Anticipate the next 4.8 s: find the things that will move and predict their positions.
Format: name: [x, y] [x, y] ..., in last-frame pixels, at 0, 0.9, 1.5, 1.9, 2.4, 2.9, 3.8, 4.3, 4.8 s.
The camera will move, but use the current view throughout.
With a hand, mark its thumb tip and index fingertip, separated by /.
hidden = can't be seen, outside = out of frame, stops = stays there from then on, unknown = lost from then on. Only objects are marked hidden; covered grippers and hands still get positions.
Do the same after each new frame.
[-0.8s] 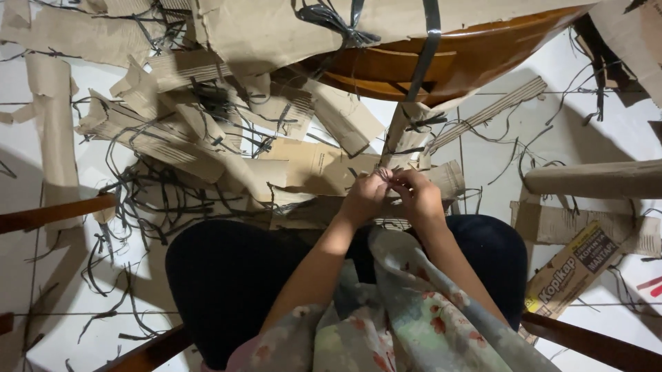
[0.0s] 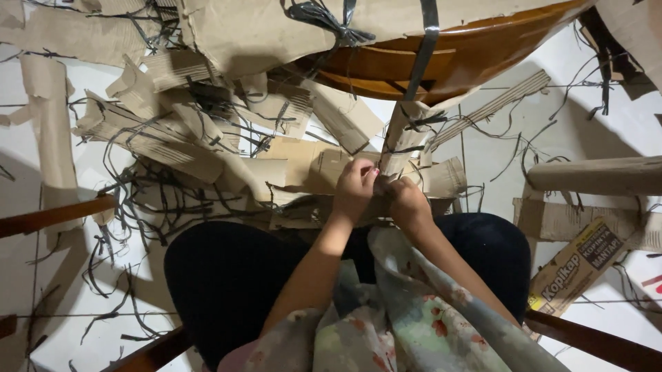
left hand: [379, 171]/[372, 166] [360, 177]/[368, 176] [355, 160]/[352, 159] [359, 157]/[358, 154] [381, 165]/[378, 177] [382, 164]/[381, 166] [376, 178]/[378, 174] [376, 172]/[371, 162] [376, 177]/[366, 161]
right hand: [394, 195]/[390, 192] [393, 199]/[395, 193] [402, 208]/[400, 202] [414, 201]/[404, 201] [409, 204]/[398, 198] [412, 201]/[402, 196] [379, 185]/[385, 176] [385, 177]/[381, 178] [385, 175]/[384, 175]

